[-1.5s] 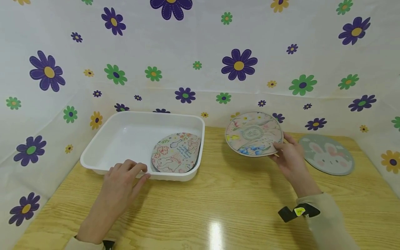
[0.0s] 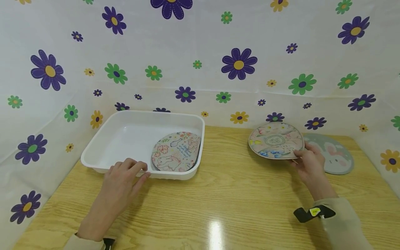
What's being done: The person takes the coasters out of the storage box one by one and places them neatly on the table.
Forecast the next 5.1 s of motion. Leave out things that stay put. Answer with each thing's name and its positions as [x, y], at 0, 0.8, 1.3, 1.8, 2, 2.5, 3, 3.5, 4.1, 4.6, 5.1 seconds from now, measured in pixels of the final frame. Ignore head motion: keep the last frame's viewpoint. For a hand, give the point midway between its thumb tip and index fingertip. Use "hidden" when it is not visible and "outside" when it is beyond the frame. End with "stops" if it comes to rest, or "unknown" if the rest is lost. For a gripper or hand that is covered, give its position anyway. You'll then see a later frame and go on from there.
pastel floral coaster with green center: [276, 140] [274, 144] [273, 148] stops
right hand: [285, 143] [282, 145] [282, 145] [285, 150] [285, 150] [286, 151] [285, 152] [285, 152] [283, 153] [277, 155] [263, 156]

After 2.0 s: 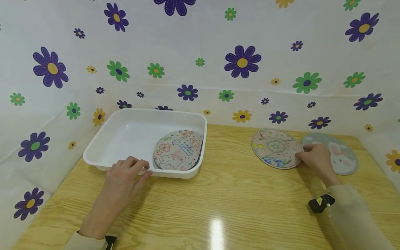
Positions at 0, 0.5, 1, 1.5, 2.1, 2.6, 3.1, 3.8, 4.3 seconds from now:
right hand: [288, 150] [289, 151] [288, 152] [288, 151] [286, 153] [280, 154] [266, 156] [253, 156] [244, 154]

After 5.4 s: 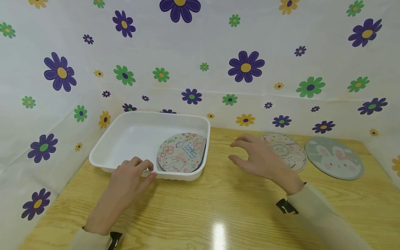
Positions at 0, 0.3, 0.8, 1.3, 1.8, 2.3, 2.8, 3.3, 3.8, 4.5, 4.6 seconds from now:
right hand: [222, 150] [211, 147] [198, 144] [187, 141] [179, 140] [177, 141] [179, 135] [183, 138] [179, 138] [176, 139] [175, 139]

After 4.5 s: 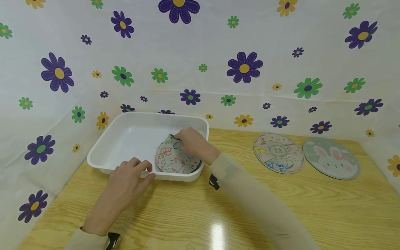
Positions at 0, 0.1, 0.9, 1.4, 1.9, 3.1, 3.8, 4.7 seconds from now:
cream bunny doodle coaster: [178, 153] [178, 153] [169, 152] [166, 152] [166, 152] [164, 148] [168, 144] [177, 135]
white plastic storage box: [148, 147] [148, 147] [141, 143] stops
left hand: [150, 171] [150, 171] [140, 169] stops
right hand: [174, 139] [174, 140] [165, 138] [164, 139] [163, 137] [165, 130] [178, 125] [196, 128]

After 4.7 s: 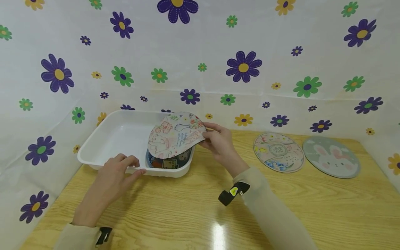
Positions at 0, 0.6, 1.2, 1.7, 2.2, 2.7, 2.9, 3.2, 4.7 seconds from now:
cream bunny doodle coaster: [177, 135] [185, 134] [202, 133] [219, 129] [228, 134] [230, 136] [229, 138] [229, 139] [229, 148]
right hand: [196, 128] [205, 129] [220, 129] [237, 129] [244, 133] [245, 136] [243, 137] [242, 138] [243, 143]

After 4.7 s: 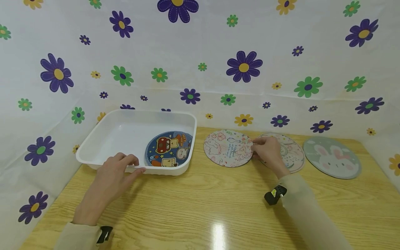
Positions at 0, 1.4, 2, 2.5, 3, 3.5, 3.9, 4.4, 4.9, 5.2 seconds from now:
white plastic storage box: [137, 142] [137, 142] [139, 148] [142, 152] stops
left hand: [139, 166] [140, 166] [141, 174] [144, 179] stops
right hand: [243, 143] [246, 143] [242, 143] [237, 149] [228, 152] [213, 152] [204, 151] [190, 151] [180, 152] [175, 151]

